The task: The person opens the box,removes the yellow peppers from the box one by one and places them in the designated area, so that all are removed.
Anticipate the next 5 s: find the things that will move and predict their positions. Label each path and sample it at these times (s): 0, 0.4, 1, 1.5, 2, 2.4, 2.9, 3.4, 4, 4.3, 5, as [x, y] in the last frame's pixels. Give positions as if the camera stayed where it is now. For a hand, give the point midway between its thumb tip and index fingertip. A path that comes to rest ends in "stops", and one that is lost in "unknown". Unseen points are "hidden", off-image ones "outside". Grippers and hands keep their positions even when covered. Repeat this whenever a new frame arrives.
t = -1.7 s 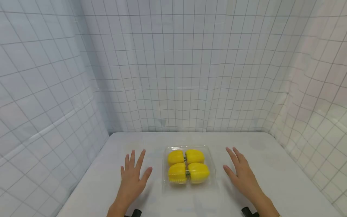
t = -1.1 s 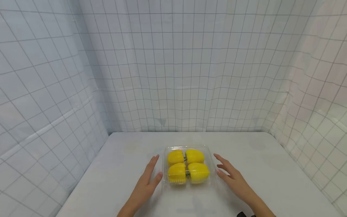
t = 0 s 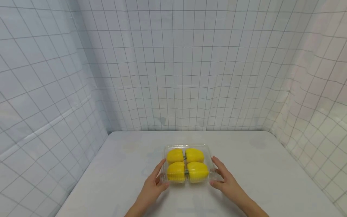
clear plastic box's hinged lid: [188, 162] [187, 162] [188, 161] [188, 161] [187, 160] [187, 158] [187, 152] [187, 141] [186, 133] stops
left hand: [162, 170] [161, 171] [161, 170] [159, 170] [159, 169] [157, 165] [154, 156] [154, 147] [154, 139] [155, 140] [158, 143]
right hand: [204, 168] [204, 168] [205, 167] [206, 167] [207, 165] [206, 162] [206, 153] [205, 146] [206, 139] [205, 140] [202, 142]

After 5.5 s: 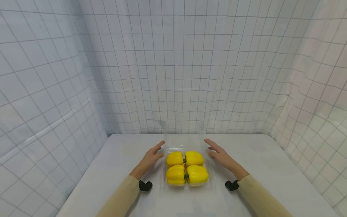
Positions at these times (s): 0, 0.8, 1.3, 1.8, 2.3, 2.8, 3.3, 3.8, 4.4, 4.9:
yellow bell pepper: [194, 159] [194, 159] [194, 159] [194, 159] [194, 159] [195, 159] [195, 158] [195, 156] [197, 154] [202, 151]
left hand: [159, 147] [159, 148] [158, 151] [159, 158] [160, 162] stops
right hand: [201, 146] [201, 146] [197, 148] [190, 154] [188, 158] [188, 159] [189, 158] [190, 155] [193, 152] [198, 149]

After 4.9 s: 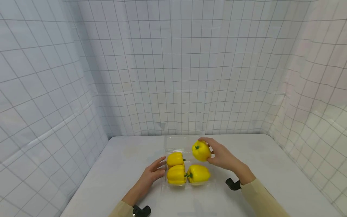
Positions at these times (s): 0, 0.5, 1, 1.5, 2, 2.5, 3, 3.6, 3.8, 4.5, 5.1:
yellow bell pepper: [201, 151] [208, 149] [213, 148] [218, 150] [220, 155] stops
right hand: [197, 149] [203, 148] [208, 147] [213, 150] [216, 154] [215, 155] [216, 155] [218, 152] [219, 150] [215, 146] [204, 152]

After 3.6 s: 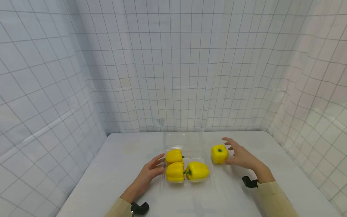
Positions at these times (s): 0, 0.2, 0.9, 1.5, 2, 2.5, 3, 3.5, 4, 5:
right hand: [217, 150] [218, 148] [214, 144] [203, 149] [196, 156] [192, 160] [187, 166] [187, 167] [187, 167] [188, 164]

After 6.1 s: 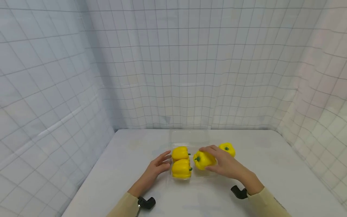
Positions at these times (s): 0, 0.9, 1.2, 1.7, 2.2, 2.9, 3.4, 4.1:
yellow bell pepper: [204, 160] [213, 157] [217, 157] [224, 159] [229, 162] [234, 168] stops
right hand: [196, 159] [207, 156] [212, 156] [217, 157] [223, 160] [228, 165] stops

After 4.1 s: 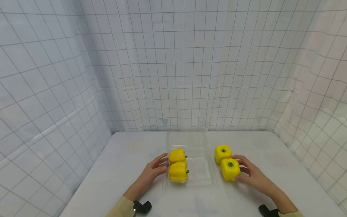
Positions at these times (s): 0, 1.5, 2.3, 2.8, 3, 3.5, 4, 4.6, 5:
right hand: [227, 166] [230, 160] [218, 153] [205, 154] [201, 154] [190, 158] [182, 162] [177, 167] [175, 169]

